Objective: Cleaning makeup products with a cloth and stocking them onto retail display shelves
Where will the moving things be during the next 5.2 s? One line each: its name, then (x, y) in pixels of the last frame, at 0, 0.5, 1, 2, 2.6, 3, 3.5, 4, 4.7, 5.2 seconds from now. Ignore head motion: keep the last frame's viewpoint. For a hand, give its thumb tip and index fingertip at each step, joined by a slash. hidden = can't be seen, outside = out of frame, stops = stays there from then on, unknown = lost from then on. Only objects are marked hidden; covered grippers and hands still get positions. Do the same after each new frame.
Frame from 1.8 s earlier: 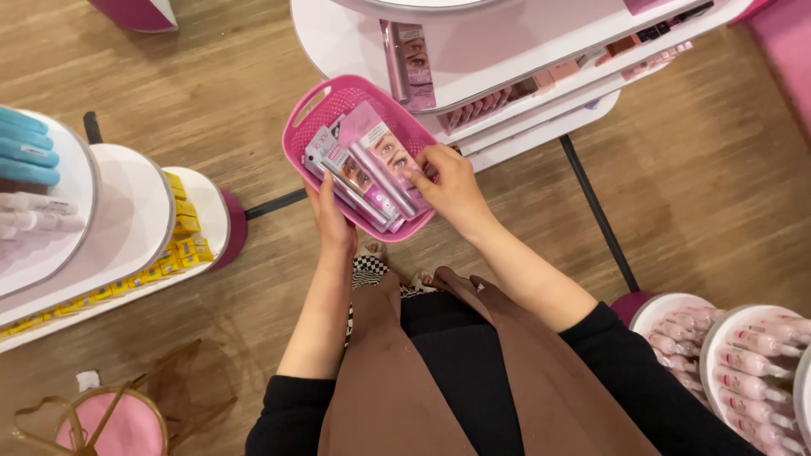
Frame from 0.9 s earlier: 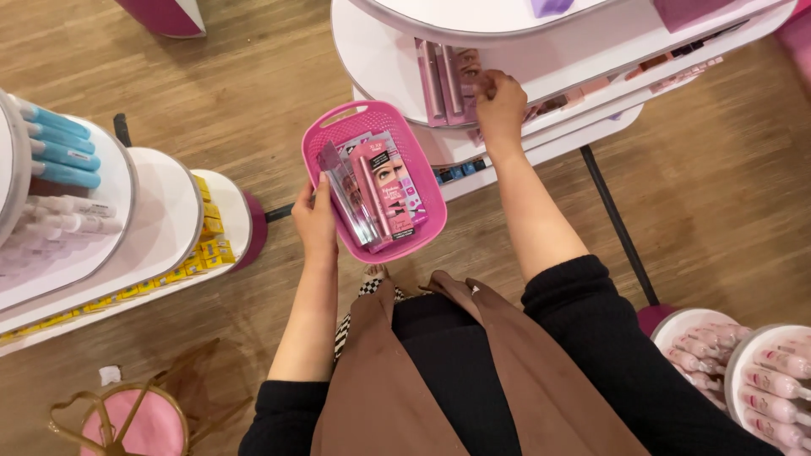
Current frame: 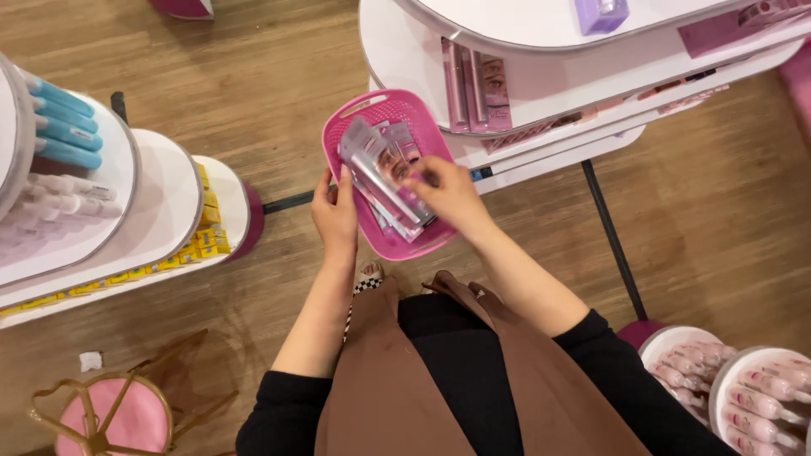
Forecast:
pink plastic basket: (392, 175) (398, 176) (394, 174) (387, 172) (392, 177) (395, 178) (395, 178) (393, 177) (404, 186) (436, 197)
silver mascara pack: (385, 174) (523, 101) (503, 98) (495, 92) stops
pink and black eyeliner pack: (408, 152) (408, 152) (408, 152) (393, 165) (504, 121) (520, 96) stops
white and purple eyebrow pencil pack: hidden hidden hidden hidden (388, 201) (388, 201) (388, 201) (388, 201) (407, 201) (480, 176)
left hand: (351, 163)/(334, 162) (350, 172)/(338, 163) (345, 171)/(338, 161) (349, 162)/(333, 158) (349, 166)/(333, 163) (346, 173)/(339, 164) (344, 174)/(340, 164) (342, 174)/(338, 164) (359, 181)/(346, 176) (389, 187)/(375, 182)
right hand: (404, 194)/(408, 185) (526, 102)/(539, 93) (509, 98)/(519, 87) (397, 213)/(411, 191) (482, 136)/(492, 133) (507, 98)/(517, 91) (482, 144)/(495, 91) (483, 139)/(501, 88) (404, 221)/(407, 181) (487, 197)/(503, 167)

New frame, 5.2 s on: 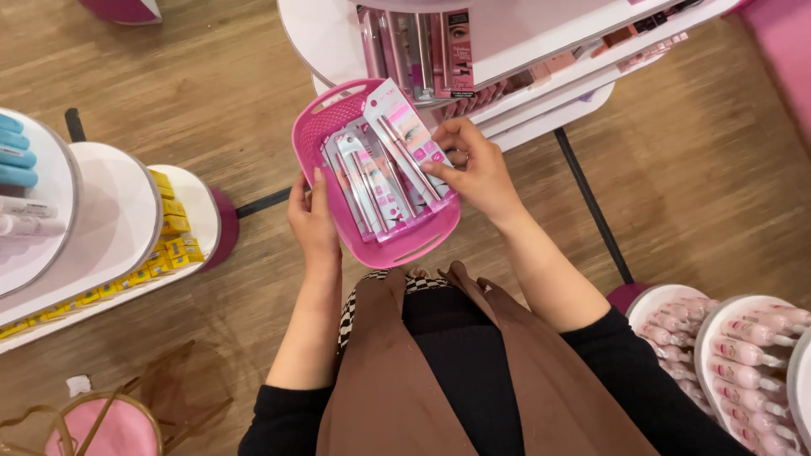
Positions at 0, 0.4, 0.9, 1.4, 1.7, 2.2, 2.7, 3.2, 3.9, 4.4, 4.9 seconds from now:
pink plastic basket: (376, 174) (381, 168) (419, 178) (423, 206) (408, 208) (386, 201) (383, 188) (395, 183) (401, 185) (392, 190) (381, 199)
light pink mascara pack: (371, 44) (371, 44) (371, 44) (371, 44) (380, 64) (376, 64) (379, 62) (379, 62) (379, 62) (379, 62) (372, 60)
silver mascara pack: (421, 56) (421, 56) (421, 56) (430, 51) (424, 34) (426, 39) (428, 60) (428, 60) (428, 60) (427, 34) (420, 34)
pink and black eyeliner pack: (452, 54) (452, 54) (452, 54) (461, 36) (460, 44) (463, 56) (463, 42) (463, 43) (458, 45) (465, 50) (465, 50)
white and purple eyebrow pencil pack: (411, 144) (423, 138) (466, 147) (428, 201) stops
left hand: (322, 167)/(312, 165) (329, 159)/(313, 156) (368, 185)/(356, 184) (383, 227)/(369, 224) (368, 231)/(354, 229) (341, 222)/(333, 218) (339, 198)/(323, 202) (352, 191)/(335, 194) (354, 194)/(337, 195) (346, 204)/(334, 202) (334, 213)/(324, 210)
right hand: (423, 167)/(436, 133) (430, 157)/(446, 128) (474, 161)/(484, 135) (427, 119)/(421, 81) (388, 120)/(379, 74) (371, 99)/(374, 69) (430, 120)/(429, 72) (444, 110)/(447, 66) (444, 100)/(443, 83) (400, 108)/(395, 79) (373, 102)/(367, 80)

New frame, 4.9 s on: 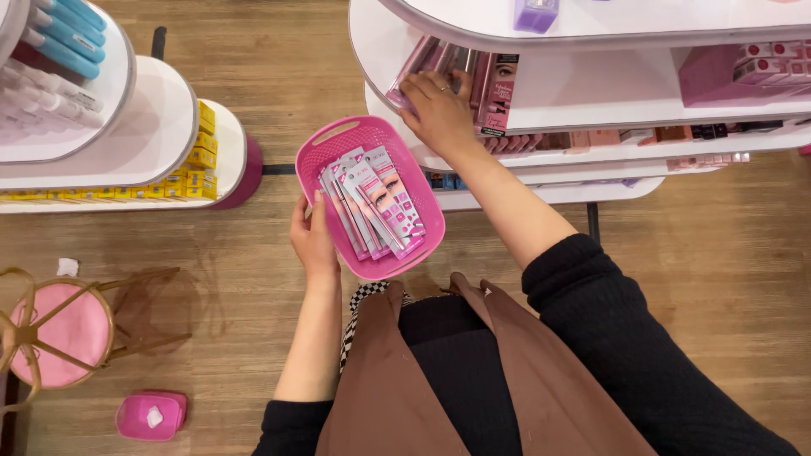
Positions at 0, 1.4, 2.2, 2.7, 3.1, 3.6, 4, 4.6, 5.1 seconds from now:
pink plastic basket: (370, 198) (398, 198) (448, 216) (478, 219) (487, 218) (490, 216) (499, 214) (511, 220) (502, 218)
light pink mascara pack: (437, 61) (439, 77) stops
silver mascara pack: (465, 62) (466, 83) stops
white and purple eyebrow pencil pack: (385, 208) (385, 208) (528, 145) (547, 86) (550, 79) (554, 86) stops
white and purple eyebrow pencil pack: hidden hidden (496, 225) (496, 225) (496, 225) (496, 225) (503, 218) (525, 221) (575, 132)
left hand: (319, 194)/(314, 188) (351, 190)/(338, 188) (408, 210)/(388, 206) (434, 218)/(421, 211) (445, 215)/(429, 208) (454, 211)/(432, 205) (459, 208)/(446, 204) (466, 218)/(463, 217) (456, 220)/(453, 223)
right hand: (400, 108)/(402, 86) (458, 124)/(475, 97) (493, 168)/(505, 139) (515, 106)/(516, 90) (530, 92)/(524, 75) (526, 136)/(533, 125) (491, 243)/(490, 206) (510, 228)/(518, 190) (554, 134)/(570, 119)

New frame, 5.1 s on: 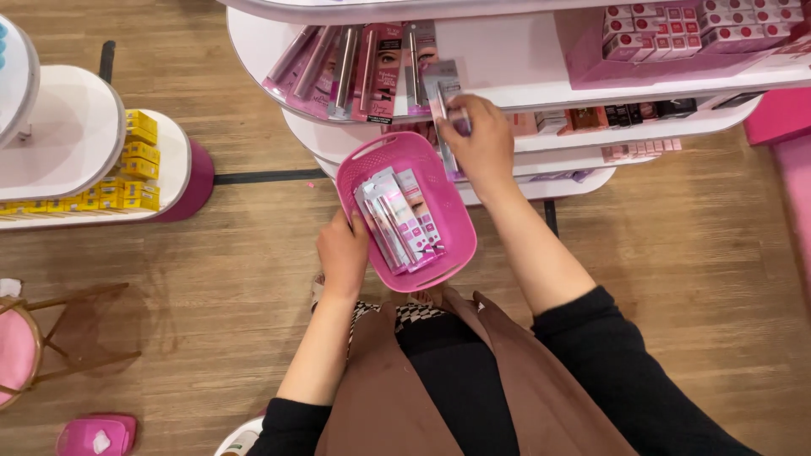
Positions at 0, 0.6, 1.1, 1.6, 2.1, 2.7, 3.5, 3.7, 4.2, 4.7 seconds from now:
white and purple eyebrow pencil pack: (447, 117) (441, 99) (443, 90) (433, 75) stops
white and purple eyebrow pencil pack: hidden hidden hidden hidden (393, 218) (396, 212) (454, 76) (452, 70) stops
right hand: (439, 122)/(452, 106) (417, 151)/(442, 91) (430, 139)/(432, 107) (430, 122)/(433, 99) (436, 124)/(433, 101) (409, 231)/(399, 190) (463, 83)/(460, 74) (449, 90)/(451, 75) (449, 124)/(428, 87) (439, 124)/(437, 77)

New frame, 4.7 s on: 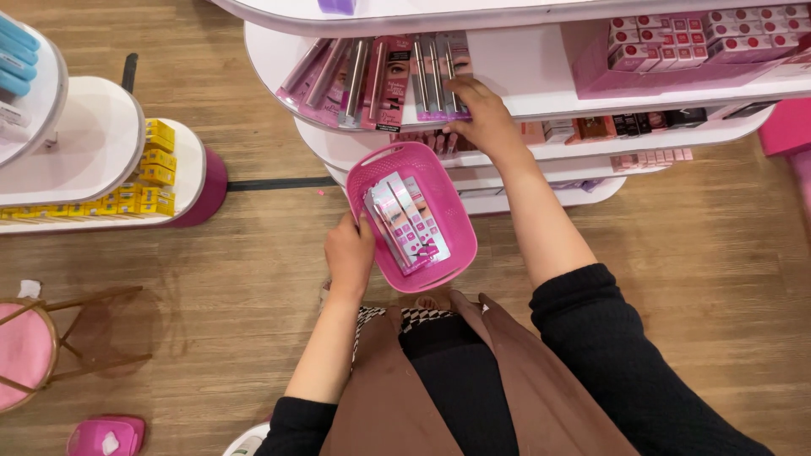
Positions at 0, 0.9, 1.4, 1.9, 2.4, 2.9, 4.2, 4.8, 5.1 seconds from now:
pink plastic basket: (411, 217) (420, 213) (420, 216) (421, 215) (421, 217) (421, 217) (436, 208) (457, 206) (441, 208)
white and purple eyebrow pencil pack: (395, 228) (402, 216) (489, 89) (471, 77) (473, 73) (473, 70) (472, 78) stops
white and purple eyebrow pencil pack: hidden hidden (416, 225) (416, 225) (416, 225) (416, 225) (427, 213) (461, 197) (477, 158)
left hand: (362, 216)/(364, 227) (372, 211)/(371, 218) (371, 211)/(374, 224) (372, 212)/(372, 226) (372, 214)/(372, 228) (371, 213)/(372, 225) (387, 206)/(383, 207) (407, 202)/(406, 206) (392, 205)/(389, 209)
right hand: (447, 130)/(445, 84) (402, 227)/(411, 217) (489, 85)/(505, 71) (478, 96)/(473, 81) (485, 78)/(481, 67) (443, 120)/(447, 96) (426, 229)/(429, 198) (465, 220)/(469, 183) (476, 191)/(483, 170)

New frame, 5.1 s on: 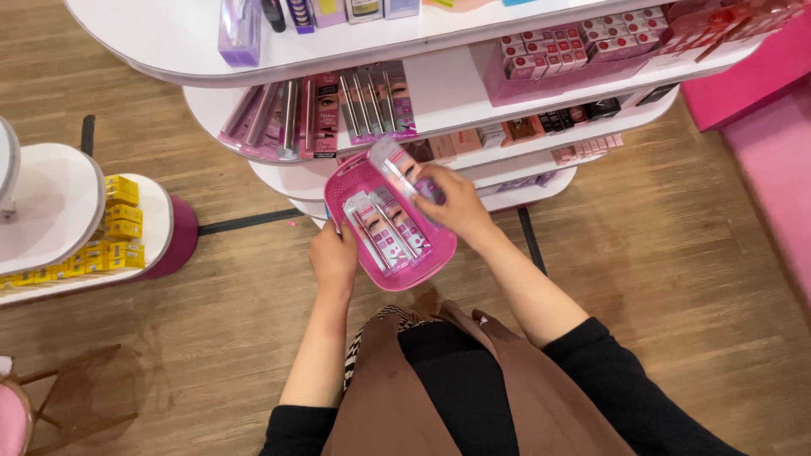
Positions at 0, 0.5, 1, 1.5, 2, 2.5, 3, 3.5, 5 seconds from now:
pink plastic basket: (390, 222) (383, 220) (384, 218) (383, 219) (377, 219) (380, 216) (393, 216) (411, 214) (405, 215)
white and purple eyebrow pencil pack: (405, 172) (416, 100) (413, 101) (416, 104) (409, 101) stops
white and purple eyebrow pencil pack: (403, 225) (403, 225) (403, 225) (403, 225) (403, 225) (387, 210) (395, 182) (431, 107) (425, 98)
left hand: (343, 225)/(343, 229) (334, 223)/(332, 223) (336, 219)/(333, 218) (335, 218)/(332, 218) (328, 218)/(325, 218) (332, 214)/(332, 217) (346, 215)/(343, 214) (362, 218)/(360, 219) (358, 221)/(354, 223)
right hand: (414, 202)/(417, 182) (414, 114)/(426, 110) (409, 109)/(417, 103) (411, 121)/(421, 117) (402, 116)/(411, 112) (389, 229)/(395, 215) (399, 206)/(401, 193) (419, 117)/(434, 98) (418, 140)/(416, 114)

